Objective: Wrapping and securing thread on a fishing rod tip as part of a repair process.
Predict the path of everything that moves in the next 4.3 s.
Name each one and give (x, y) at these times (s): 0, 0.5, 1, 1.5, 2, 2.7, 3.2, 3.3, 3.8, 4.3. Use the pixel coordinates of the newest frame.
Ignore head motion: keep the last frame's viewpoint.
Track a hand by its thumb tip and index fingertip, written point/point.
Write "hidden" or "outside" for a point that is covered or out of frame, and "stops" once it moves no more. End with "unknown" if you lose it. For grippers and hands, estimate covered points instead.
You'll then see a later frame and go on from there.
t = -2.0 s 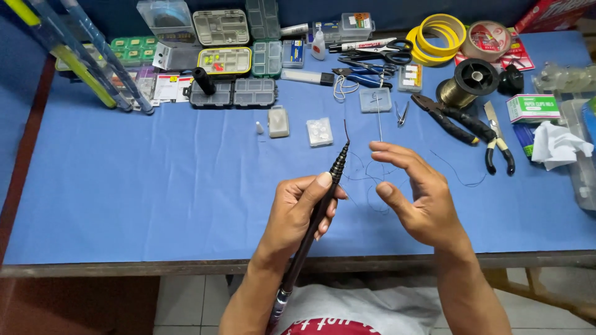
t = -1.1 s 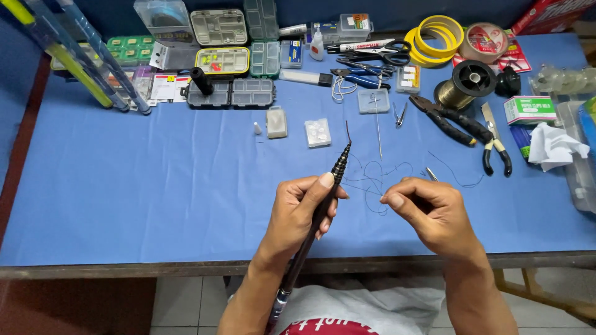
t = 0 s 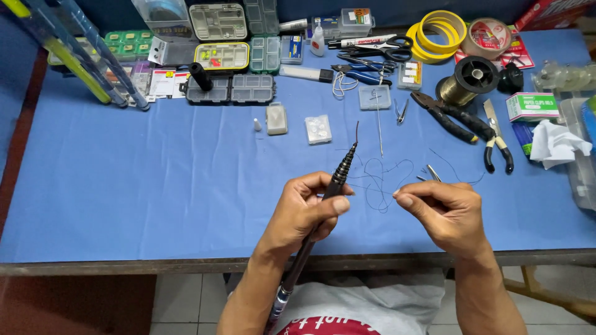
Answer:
black telescopic fishing rod: (312, 233) (315, 233) (319, 232) (321, 232) (332, 225) (335, 223) (337, 224) stops
left hand: (344, 197)/(349, 194) (350, 201)/(338, 199) (355, 201)/(350, 198) (356, 205)/(353, 197) (367, 215)/(358, 189) (357, 201)/(346, 184) (360, 200)/(352, 187) (360, 199)/(352, 186) (365, 200)/(357, 185) (363, 196)/(365, 177)

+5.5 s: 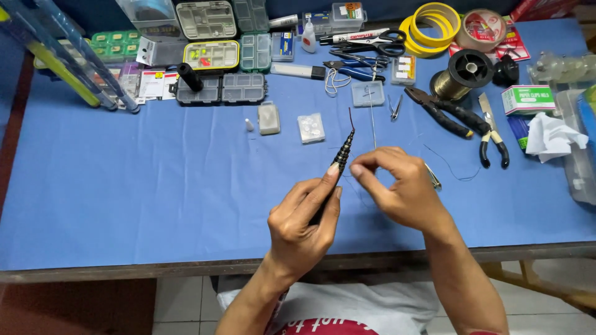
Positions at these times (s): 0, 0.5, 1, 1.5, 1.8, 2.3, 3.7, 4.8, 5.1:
black telescopic fishing rod: (316, 218) (314, 208) (318, 210) (320, 211) (320, 213) (321, 219) (317, 220) (310, 229) (310, 228)
thin black thread: (348, 173) (366, 170) (357, 155) (361, 158) (367, 158) (370, 159) (370, 166) (370, 174) (370, 175)
left hand: (336, 187)/(333, 168) (331, 177)/(333, 158) (337, 181)/(338, 161) (339, 181)/(343, 162) (342, 183)/(345, 163) (347, 194)/(344, 173) (342, 195)/(338, 174) (340, 192)/(336, 189) (332, 183)/(344, 186)
right hand: (355, 169)/(355, 161) (347, 206)/(328, 204) (369, 157)/(349, 153) (374, 158)/(366, 154) (370, 167)/(371, 145) (377, 174)/(374, 137) (385, 183)/(380, 136) (394, 184)/(388, 131) (393, 182)/(388, 131)

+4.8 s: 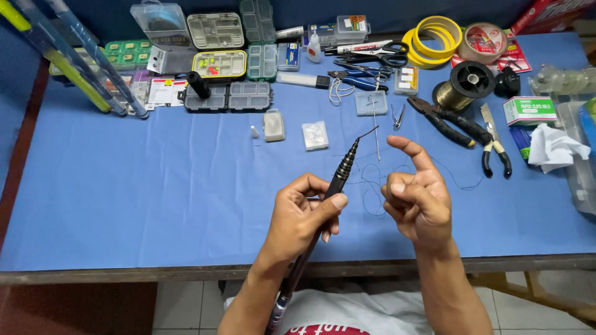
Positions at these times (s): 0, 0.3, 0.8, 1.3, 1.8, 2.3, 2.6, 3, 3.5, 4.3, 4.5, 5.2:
left hand: (344, 198)/(340, 196) (336, 189)/(348, 193) (341, 195)/(343, 196) (340, 195)/(342, 197) (342, 197)/(341, 196) (337, 194)/(347, 203) (345, 202)/(342, 197) (338, 191)/(348, 202) (346, 195)/(353, 195) (346, 190)/(361, 196) (346, 185)/(362, 197) (337, 177)/(347, 195)
right hand: (397, 191)/(392, 140) (396, 189)/(391, 139) (394, 193)/(389, 142) (400, 195)/(395, 143) (401, 196)/(396, 144) (394, 195)/(390, 144) (397, 192)/(393, 142) (396, 191)/(392, 140) (393, 192)/(390, 142) (387, 190)/(385, 141) (386, 190)/(384, 141) (386, 157)/(400, 166)

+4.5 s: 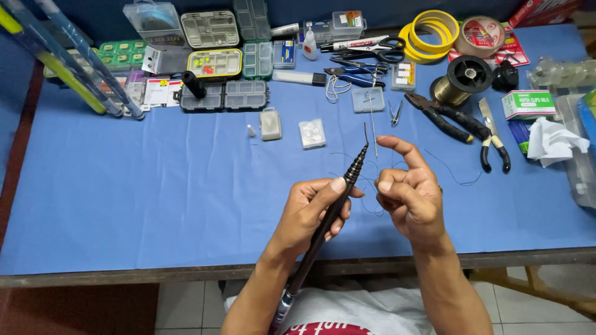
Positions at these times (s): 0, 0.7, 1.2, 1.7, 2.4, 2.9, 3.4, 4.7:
black telescopic fishing rod: (319, 234) (307, 236) (307, 239) (314, 239) (303, 235) (303, 236) (304, 238) (302, 232)
left hand: (342, 183)/(358, 195) (333, 175)/(343, 193) (333, 177)/(345, 198) (343, 178)/(354, 203) (326, 173)/(340, 196) (326, 173)/(338, 191) (327, 175)/(340, 200) (324, 171)/(336, 189)
right hand: (382, 188)/(379, 138) (382, 155)/(397, 163) (369, 158)/(372, 168) (372, 155)/(383, 163) (521, 177)/(519, 186) unknown

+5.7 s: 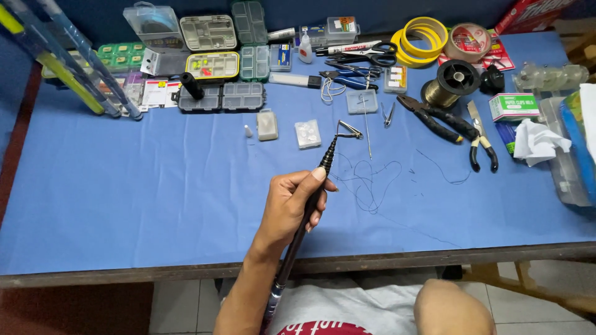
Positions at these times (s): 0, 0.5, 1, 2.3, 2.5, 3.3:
large black-handled pliers: (435, 117) (435, 117) (435, 117) (445, 98) (467, 92) (506, 154)
right hand: (293, 155)/(284, 146) (280, 207)/(270, 190) unknown

